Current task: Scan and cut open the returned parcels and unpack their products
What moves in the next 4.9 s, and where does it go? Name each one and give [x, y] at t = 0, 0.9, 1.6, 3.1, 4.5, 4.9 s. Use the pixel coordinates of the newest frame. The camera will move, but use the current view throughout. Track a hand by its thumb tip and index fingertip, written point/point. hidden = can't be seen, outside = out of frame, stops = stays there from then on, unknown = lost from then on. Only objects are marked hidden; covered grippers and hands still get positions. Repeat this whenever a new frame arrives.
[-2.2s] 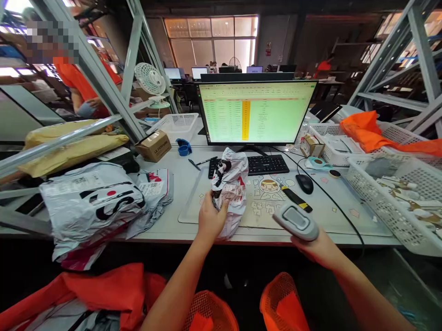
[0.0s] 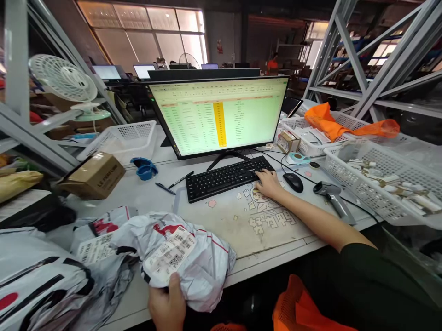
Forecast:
white printed plastic mailer: [183, 257] hidden [240, 240] [236, 254] [262, 262] [263, 245]
black and yellow utility knife: [289, 200] [286, 198] [271, 264] hidden [309, 216] [309, 216]
right hand: [256, 181]/[255, 173] [282, 199]/[284, 192] [280, 272]/[265, 254] [245, 289]/[231, 270] [280, 264]/[273, 263] [266, 256]/[270, 254]

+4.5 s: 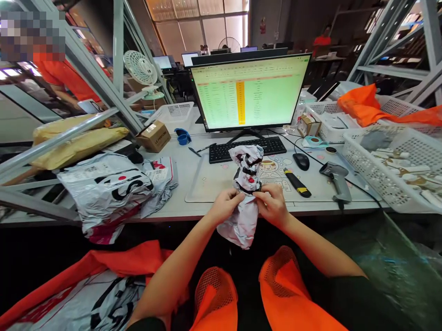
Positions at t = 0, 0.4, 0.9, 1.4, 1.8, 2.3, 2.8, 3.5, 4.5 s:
white printed plastic mailer: [244, 193] [248, 185] [252, 200] [239, 186] [242, 203] [255, 181] [254, 190] [251, 189] [251, 187]
black and yellow utility knife: [298, 183] [298, 183] [298, 183] [298, 183] [298, 183] [298, 183] [298, 183] [293, 178] [263, 205]
left hand: [247, 194]/[239, 202] [250, 189]/[243, 201] [256, 203]/[246, 213] [240, 185]/[230, 196] [234, 199]/[226, 209] [244, 191]/[246, 186] [247, 201]/[242, 197] [238, 197]/[241, 199] [238, 198]/[240, 201]
right hand: [257, 198]/[253, 196] [250, 194]/[254, 195] [250, 204]/[254, 200] [266, 190]/[262, 187] [250, 215]/[256, 214] [258, 196]/[261, 198] [260, 201]/[258, 200] [289, 186]/[288, 182] [269, 212]/[265, 201]

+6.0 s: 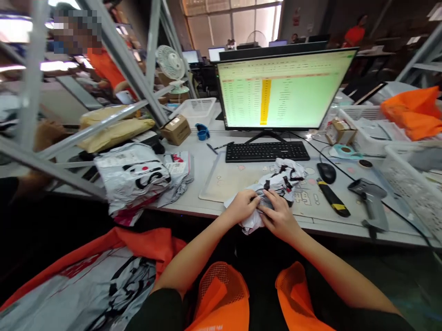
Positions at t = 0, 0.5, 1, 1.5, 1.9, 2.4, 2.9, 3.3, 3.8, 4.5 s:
white printed plastic mailer: [269, 191] [272, 192] [261, 197] [264, 204] [253, 206] [255, 211] [253, 205] [252, 205] [255, 209] [281, 194]
clear round pouch with pale blue trim: hidden hidden hidden hidden hidden hidden hidden [249, 201] [269, 181] [252, 227]
left hand: [260, 198]/[258, 204] [261, 199]/[258, 205] [232, 184]/[231, 189] [254, 224]/[247, 226] [231, 220]/[226, 228] [243, 231]/[234, 237] [238, 230]/[241, 225] [231, 210]/[237, 209] [234, 204]/[235, 209] [247, 208]/[245, 201]
right hand: [263, 212]/[258, 204] [261, 210]/[259, 201] [279, 223]/[281, 227] [269, 218]/[268, 216] [270, 209]/[267, 209] [269, 228]/[258, 214] [261, 218]/[253, 211] [265, 208]/[252, 201] [279, 181]/[277, 177] [262, 239]/[261, 218]

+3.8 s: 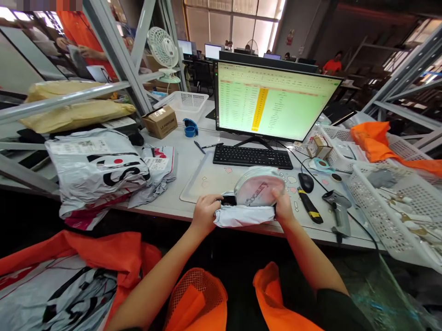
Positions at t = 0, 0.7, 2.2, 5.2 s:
white printed plastic mailer: [243, 214] [270, 201] [270, 201] hidden
clear round pouch with pale blue trim: [259, 187] [239, 232] hidden [203, 195]
white printed paper card: hidden [238, 222] [292, 208] hidden
peach bra pads: [258, 192] hidden hidden [203, 194]
left hand: [221, 208]/[221, 213] [235, 213]/[233, 205] unknown
right hand: [269, 187]/[266, 183] [248, 245]/[250, 224] [298, 203]/[299, 200] unknown

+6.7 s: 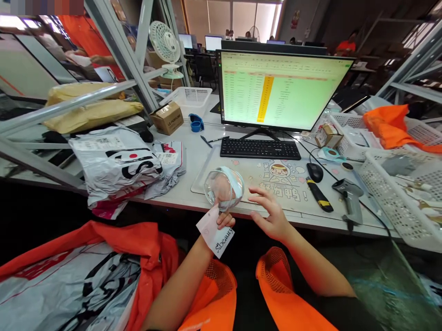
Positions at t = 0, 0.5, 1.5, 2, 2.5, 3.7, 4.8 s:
clear round pouch with pale blue trim: [224, 188] [237, 193] [243, 189] [241, 188] [239, 194] [224, 194] [222, 195]
white printed paper card: [215, 232] [223, 226] [238, 214] [256, 221] [244, 230] [205, 218] [204, 222]
peach bra pads: [223, 188] [236, 192] [239, 188] [240, 186] [238, 193] hidden hidden
right hand: [253, 210]/[247, 199] [252, 198]/[256, 181] [258, 195]/[260, 195] [258, 195]/[255, 196] [255, 201]/[257, 208] [228, 187]/[232, 191] [228, 185]/[232, 189]

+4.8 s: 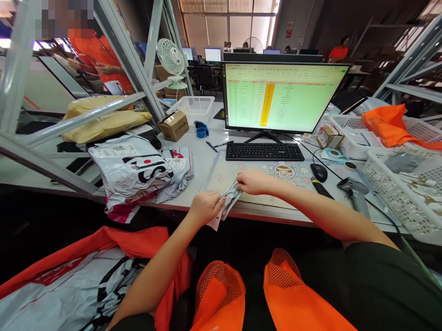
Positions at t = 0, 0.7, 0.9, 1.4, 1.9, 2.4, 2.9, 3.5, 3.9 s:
clear round pouch with pale blue trim: [231, 195] [229, 192] [228, 192] [239, 194] [238, 204] [257, 210] [255, 197] [252, 196] [239, 182]
white printed paper card: [215, 221] [202, 224] [215, 217] [223, 223] [221, 233] [239, 226] [236, 217] [229, 211] [225, 206]
peach bra pads: hidden [231, 196] hidden hidden hidden [256, 211] [253, 204] [249, 195] [286, 170]
left hand: [224, 196]/[217, 205] [210, 198]/[215, 193] [225, 194]/[219, 200] [228, 198]/[222, 207] [229, 206]/[225, 196] [242, 198]/[239, 205] [243, 189]/[238, 197] [241, 185]/[236, 195] [226, 182]/[225, 185]
right hand: [237, 185]/[241, 189] [233, 175]/[234, 180] [233, 182]/[236, 186] [249, 184]/[246, 183] [250, 199]/[249, 204] [264, 225]/[251, 199] [256, 220]/[244, 210] [259, 199]/[244, 190] [291, 177]/[287, 167]

